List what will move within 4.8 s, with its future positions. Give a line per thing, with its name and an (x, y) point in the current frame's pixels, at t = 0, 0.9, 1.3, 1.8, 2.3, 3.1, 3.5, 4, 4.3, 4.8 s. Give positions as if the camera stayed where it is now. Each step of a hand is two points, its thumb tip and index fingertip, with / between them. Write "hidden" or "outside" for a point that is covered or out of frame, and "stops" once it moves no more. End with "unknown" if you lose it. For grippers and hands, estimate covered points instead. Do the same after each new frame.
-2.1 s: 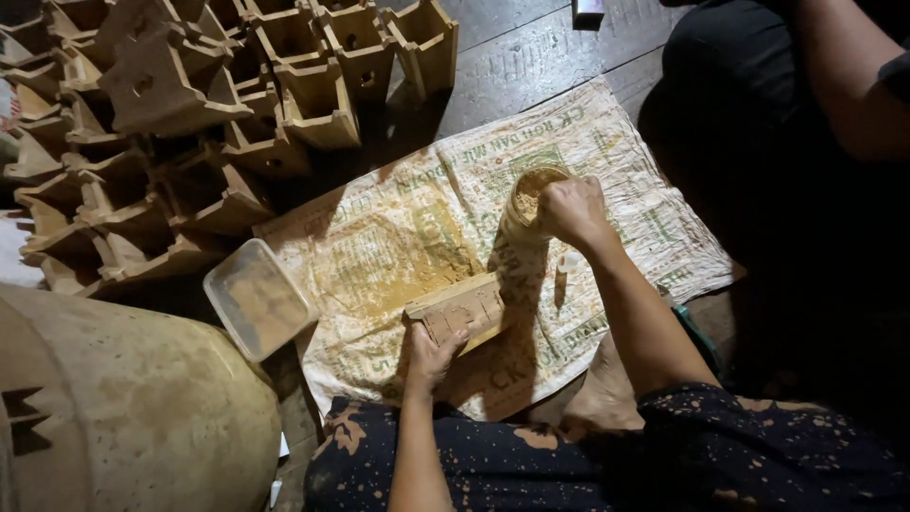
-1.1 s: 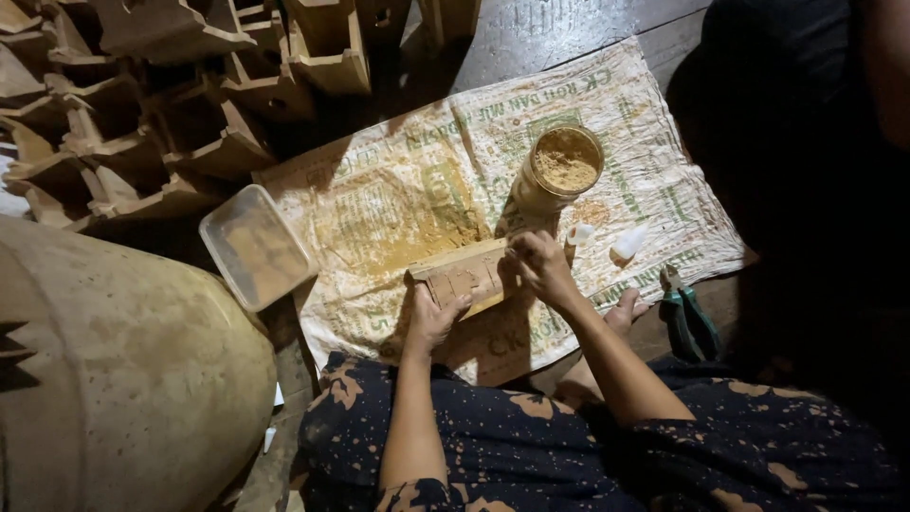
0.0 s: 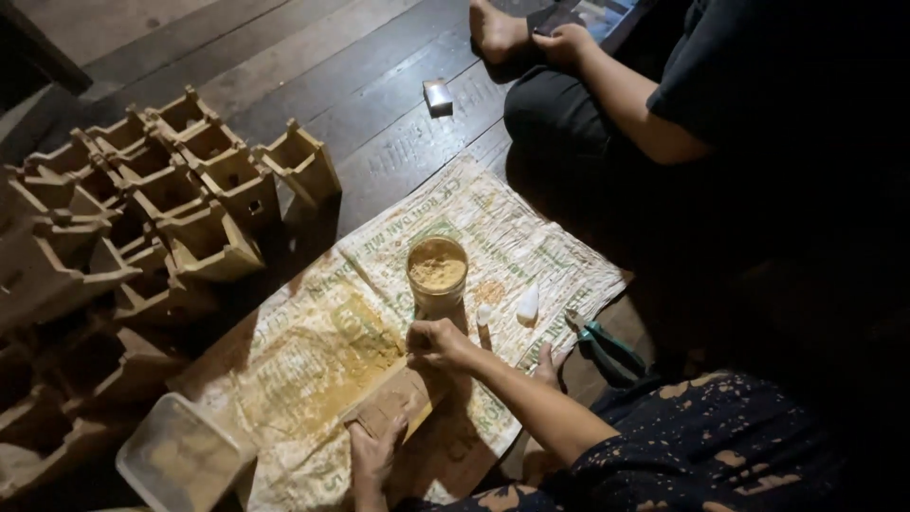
left hand: (400, 416)/(368, 418) (420, 401)/(390, 405) (414, 416)/(386, 414) (412, 421)/(386, 417) stops
right hand: (407, 365)/(416, 351) (447, 279)/(451, 280) (448, 267)/(456, 271) (421, 359)/(416, 349) (406, 357)/(404, 345) (452, 265)/(456, 266) (442, 294)/(443, 297) (423, 352)/(421, 344) (417, 354)/(414, 340) (443, 269)/(446, 272)

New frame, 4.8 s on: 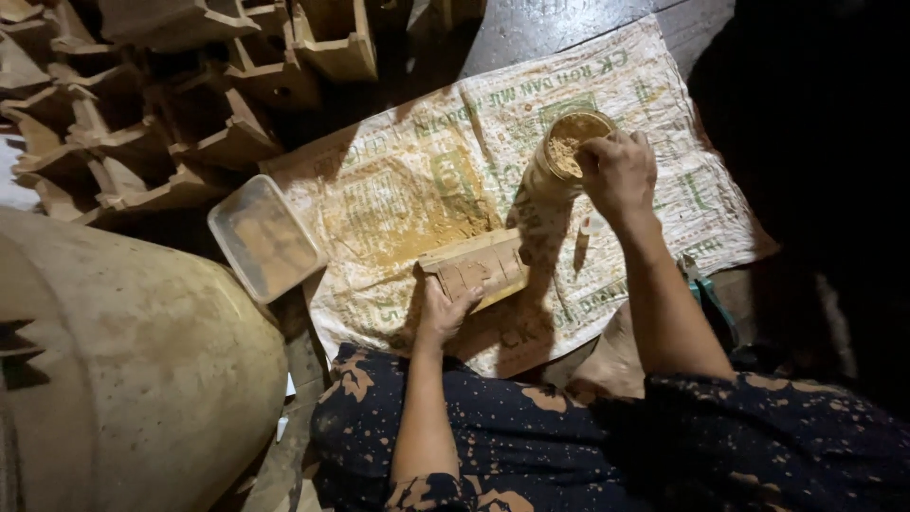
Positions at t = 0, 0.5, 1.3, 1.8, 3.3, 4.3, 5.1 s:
small white glue bottle: (646, 232) (646, 232) (646, 232) (646, 232) (643, 234) (644, 207) hidden
left hand: (479, 293)/(451, 287) (479, 295)/(454, 287) (464, 301)/(456, 293) (467, 297)/(452, 282) (468, 289)/(441, 282) (427, 267)/(450, 288) (370, 287)/(399, 276)
right hand: (581, 156)/(583, 161) (559, 192)/(556, 195) (478, 262)/(473, 255) (468, 280)/(461, 263) (651, 228)/(670, 222) (643, 209)/(640, 200) (462, 307)/(463, 294)

